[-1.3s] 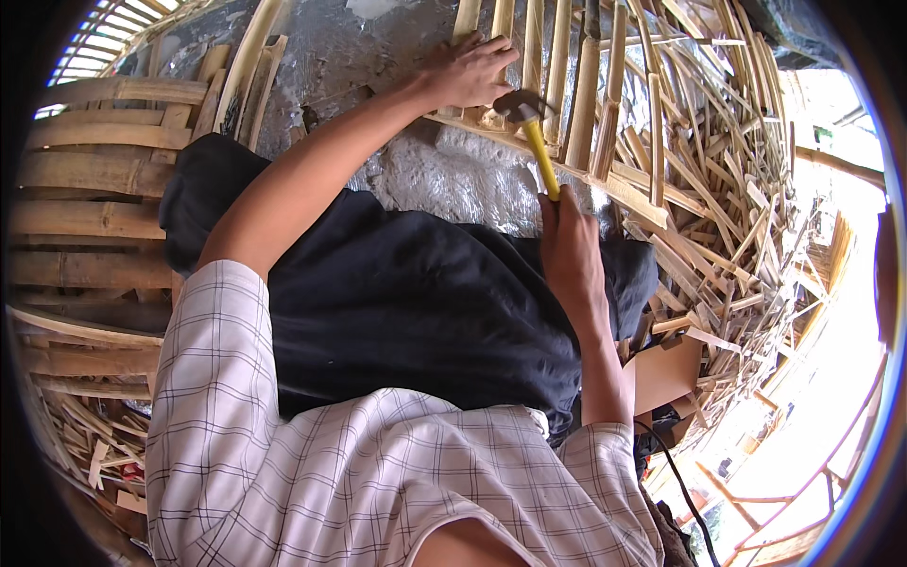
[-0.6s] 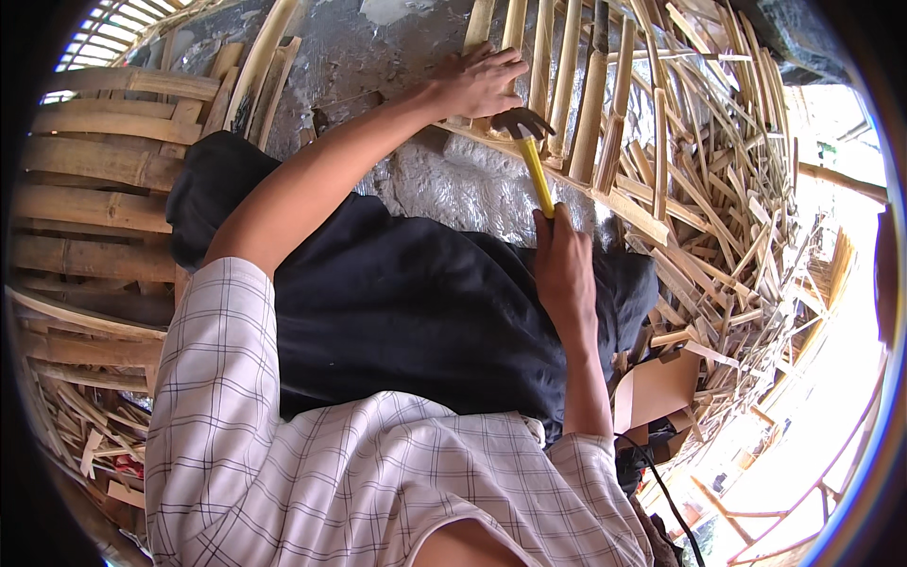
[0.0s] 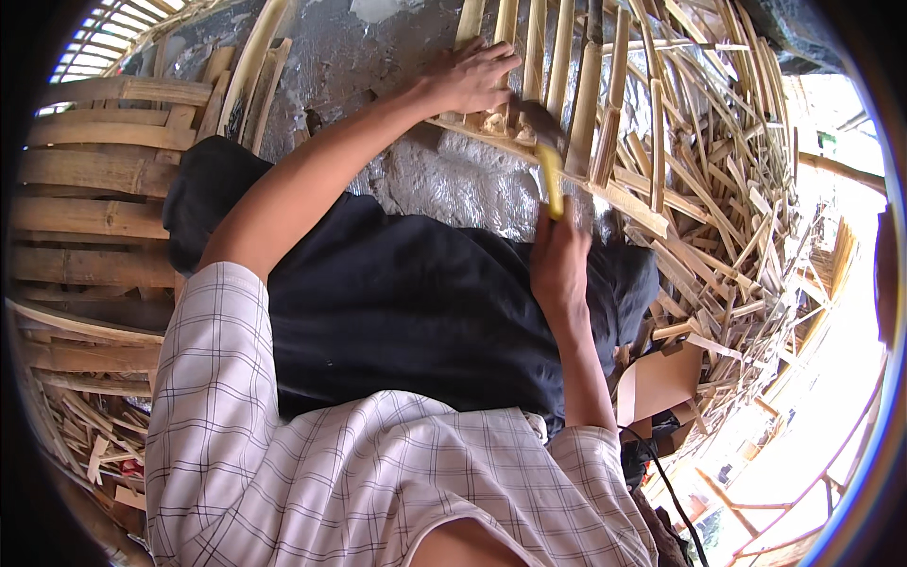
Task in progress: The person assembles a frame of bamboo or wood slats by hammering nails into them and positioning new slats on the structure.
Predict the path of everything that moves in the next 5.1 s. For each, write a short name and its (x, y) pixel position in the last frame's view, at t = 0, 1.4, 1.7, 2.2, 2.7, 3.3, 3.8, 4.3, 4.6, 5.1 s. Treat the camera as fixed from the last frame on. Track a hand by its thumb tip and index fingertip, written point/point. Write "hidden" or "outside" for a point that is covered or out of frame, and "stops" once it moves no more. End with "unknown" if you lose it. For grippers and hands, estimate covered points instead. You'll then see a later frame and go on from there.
yellow-handled claw hammer: (550, 173) (561, 186) (609, 196) (531, 175) (531, 169) (585, 176) (578, 168) (565, 170) (572, 179) (608, 240)
left hand: (515, 102)/(516, 78) (504, 87)/(510, 62) (504, 90)/(510, 61) (501, 83)/(512, 64) (503, 91)/(508, 64) (484, 90)/(487, 41) (441, 35)/(438, 13) (369, 56)/(368, 53) (436, 81)/(442, 64) (466, 103)/(492, 74)
right hand: (548, 218)/(556, 216) (528, 219)/(540, 214) (547, 208)/(559, 206) (534, 213)/(545, 216) (526, 210)/(533, 222) (565, 200)/(554, 220) (553, 191)/(542, 209) (536, 180)/(533, 190) (543, 184)/(545, 198) (578, 231)/(587, 249)

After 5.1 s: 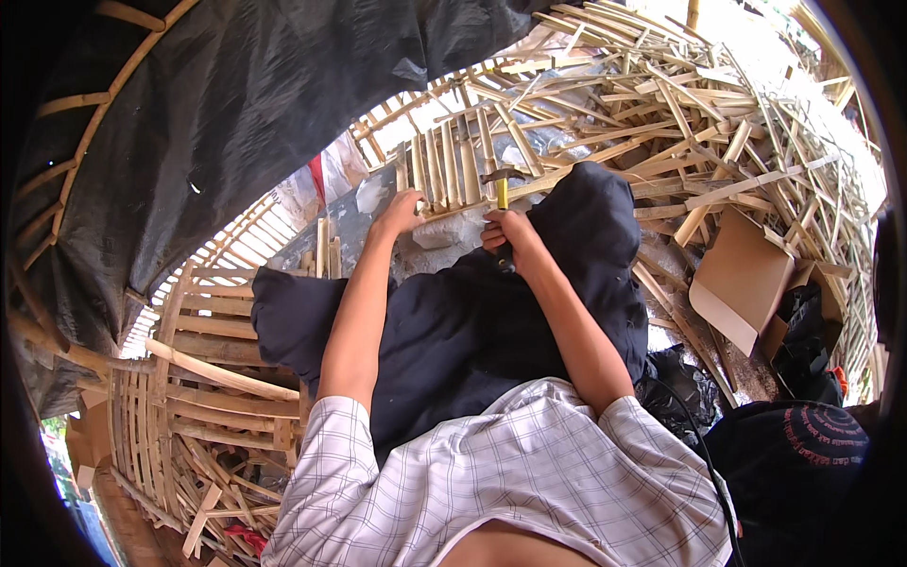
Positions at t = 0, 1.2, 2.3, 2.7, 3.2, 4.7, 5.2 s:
yellow-handled claw hammer: (502, 203) (536, 197) (471, 159) (483, 182) (493, 181) (504, 182) (504, 184)
left hand: (419, 217)/(420, 195) (439, 221)/(432, 207) (384, 224)/(386, 211) (388, 221)/(385, 216) (488, 283)/(477, 289) (468, 282)/(491, 253) (359, 281)/(386, 267)
right hand: (480, 214)/(496, 217) (518, 216)/(535, 222) (477, 175)/(485, 183) (485, 200)/(495, 209) (491, 197)/(497, 207) (494, 185)/(493, 196) (494, 189)/(494, 199)

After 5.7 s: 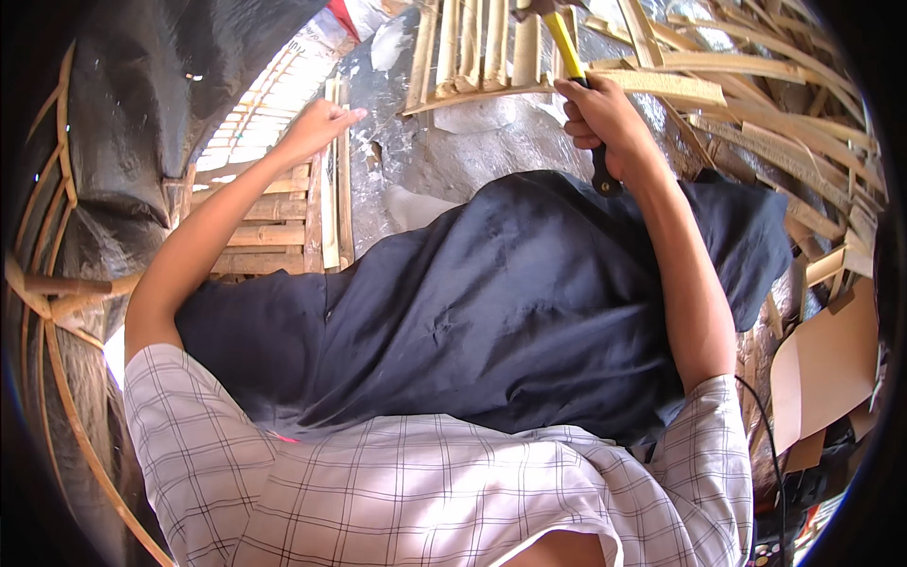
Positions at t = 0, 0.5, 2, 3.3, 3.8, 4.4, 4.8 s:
yellow-handled claw hammer: (570, 60) (577, 51) (510, 67) (514, 39) (520, 28) (528, 17) (536, 9)
left hand: (361, 117)/(337, 139) (299, 70)/(301, 65) (385, 45)/(395, 62) (340, 160)/(341, 160) (335, 157)/(334, 152) (327, 159)/(329, 157) (321, 126)/(317, 122)
right hand: (556, 83)/(570, 99) (568, 80)/(576, 93) (510, 94)/(519, 104) (514, 68)/(525, 78) (518, 56)/(529, 67) (526, 47)/(540, 54) (529, 32)/(546, 43)

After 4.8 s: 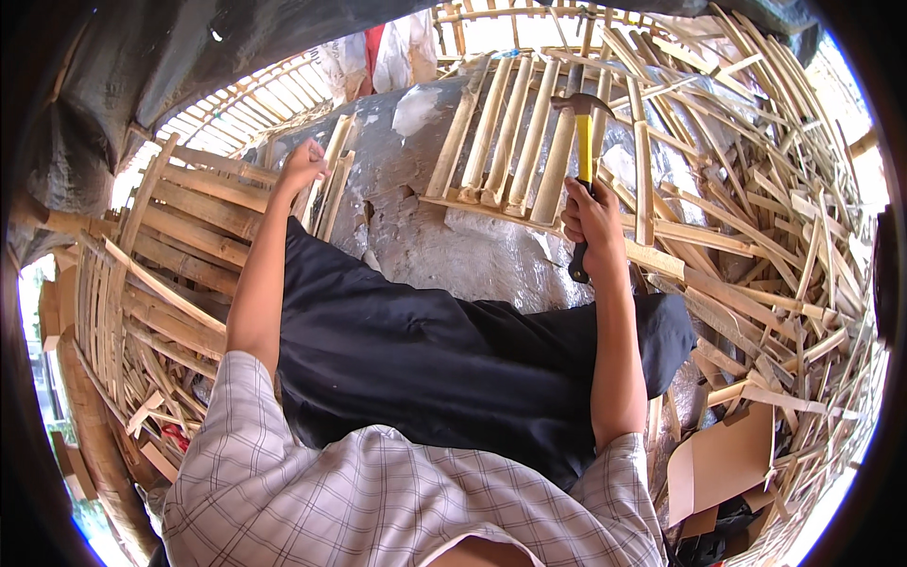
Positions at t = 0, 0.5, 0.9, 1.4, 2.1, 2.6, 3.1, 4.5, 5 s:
yellow-handled claw hammer: (584, 163) (622, 171) (667, 198) (673, 204) (637, 185) (661, 169) (652, 170) (607, 95) (613, 97)
bamboo slat frame: (510, 136) (510, 136) (510, 136) (514, 139) (461, 128) (460, 125) (460, 132) (452, 129) (452, 129)
bamboo slat with brown end: (601, 128) (601, 128) (601, 128) (596, 150) (542, 137) (541, 126) (541, 132) (565, 149) (583, 128)
narrow pale bamboo slat: (642, 156) (642, 156) (642, 156) (645, 153) (589, 141) (586, 125) (585, 129) (602, 131) (602, 131)
thin bamboo scrap strips: hidden hidden hidden hidden (638, 86) (638, 86) (638, 86) (638, 86) (678, 79)
left hand: (326, 159)/(324, 152) (536, 187)/(527, 176) (476, 152)/(477, 149) (439, 157)/(435, 148) (379, 153)/(372, 142) (387, 162)/(383, 153) (389, 164)/(384, 154) (486, 158)/(485, 154) (480, 158)/(481, 155)
right hand: (569, 179)/(578, 195) (604, 185)/(605, 197) (658, 219)/(661, 227) (667, 225)/(678, 226) (625, 200)/(624, 206) (648, 180)/(643, 187) (640, 184)/(640, 193) (618, 109)/(624, 101) (636, 100)/(631, 95)

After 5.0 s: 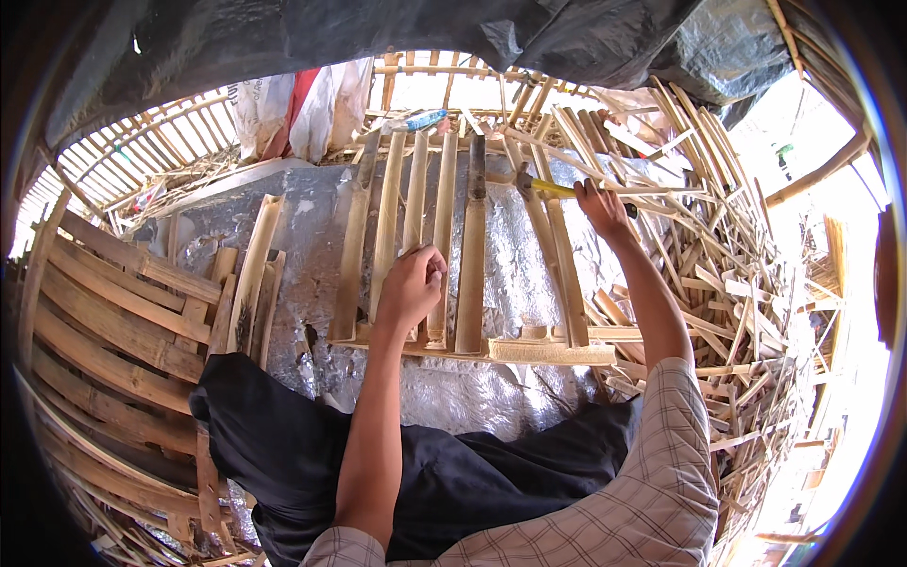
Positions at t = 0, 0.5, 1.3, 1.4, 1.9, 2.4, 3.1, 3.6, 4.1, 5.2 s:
yellow-handled claw hammer: (563, 190) (592, 191) (704, 296) (725, 296) (787, 344) (657, 284) (604, 302) (581, 307) (559, 312) (480, 343)
bamboo slat with brown end: (543, 234) (563, 244) (565, 273) (565, 273) (565, 273) (565, 273) (565, 273) (565, 273) (560, 250) (535, 254)
thin bamboo scrap strips: (649, 191) (700, 121) hidden hidden hidden hidden hidden hidden hidden hidden
left hand: (435, 272)/(437, 269) (432, 264)/(437, 262) (425, 259)/(428, 257) (424, 258)/(427, 257) (418, 253)/(421, 253) (400, 244)/(405, 237) (326, 250)/(320, 236) (343, 258)/(329, 240) (356, 266)/(341, 240) (342, 264)/(337, 251)
right hand: (587, 194)/(583, 190) (620, 177)/(615, 170) (726, 280)/(725, 274) (746, 285)/(744, 275) (805, 356)/(805, 354) (662, 303)/(674, 299) (606, 319)/(611, 312) (591, 328)/(600, 314) (585, 332)/(588, 311) (520, 345)/(513, 329)

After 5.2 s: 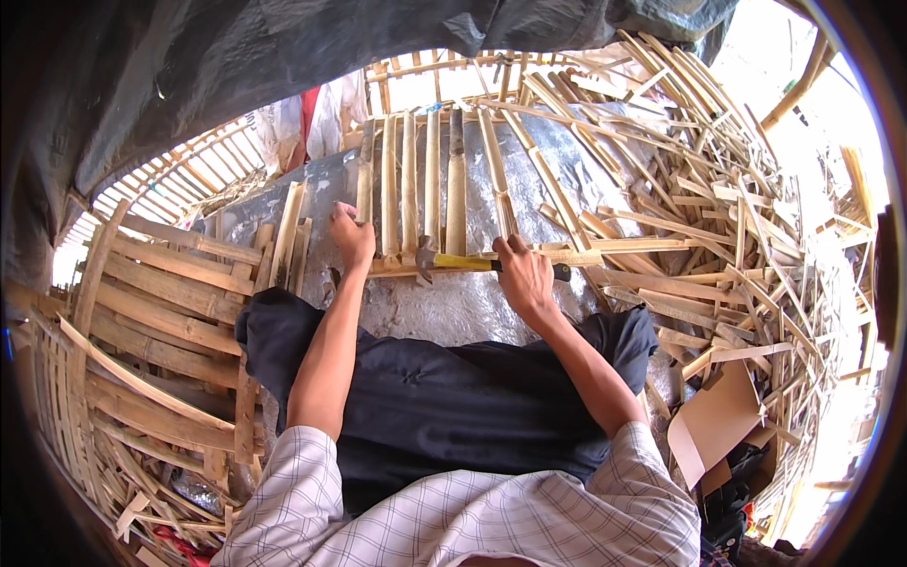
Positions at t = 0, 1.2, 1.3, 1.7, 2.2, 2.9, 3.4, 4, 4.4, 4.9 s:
yellow-handled claw hammer: (475, 264) (539, 221) (528, 230) (527, 217) (533, 216) (558, 226) (535, 225) (545, 219) (512, 239) (497, 249)
bamboo slat frame: (410, 191) (412, 199) (412, 199) (409, 193) (408, 177) (439, 191) (422, 195) stops
bamboo slat with brown end: (497, 176) (498, 185) (498, 185) (498, 181) (503, 175) (528, 194) (512, 194) stops
narrow pale bamboo slat: (546, 176) (527, 171) (525, 179) (521, 172) (529, 160) (555, 184) (536, 188) stops
left hand: (359, 224)/(353, 213) (353, 220)/(352, 225) (356, 223)/(358, 231) (349, 218)/(351, 221) (343, 208)/(348, 202) (374, 210)/(378, 213) (357, 211)/(362, 212) (426, 223)/(425, 217) (439, 243)/(436, 241) (442, 246)/(438, 243)
right hand: (510, 262)/(501, 248) (548, 234)/(556, 229) (538, 242)/(547, 232) (535, 239)/(548, 233) (536, 239)/(547, 236) (561, 250)/(575, 248) (537, 251)/(550, 250) (548, 232)/(565, 230) (518, 255)/(529, 256) (505, 272)/(514, 271)

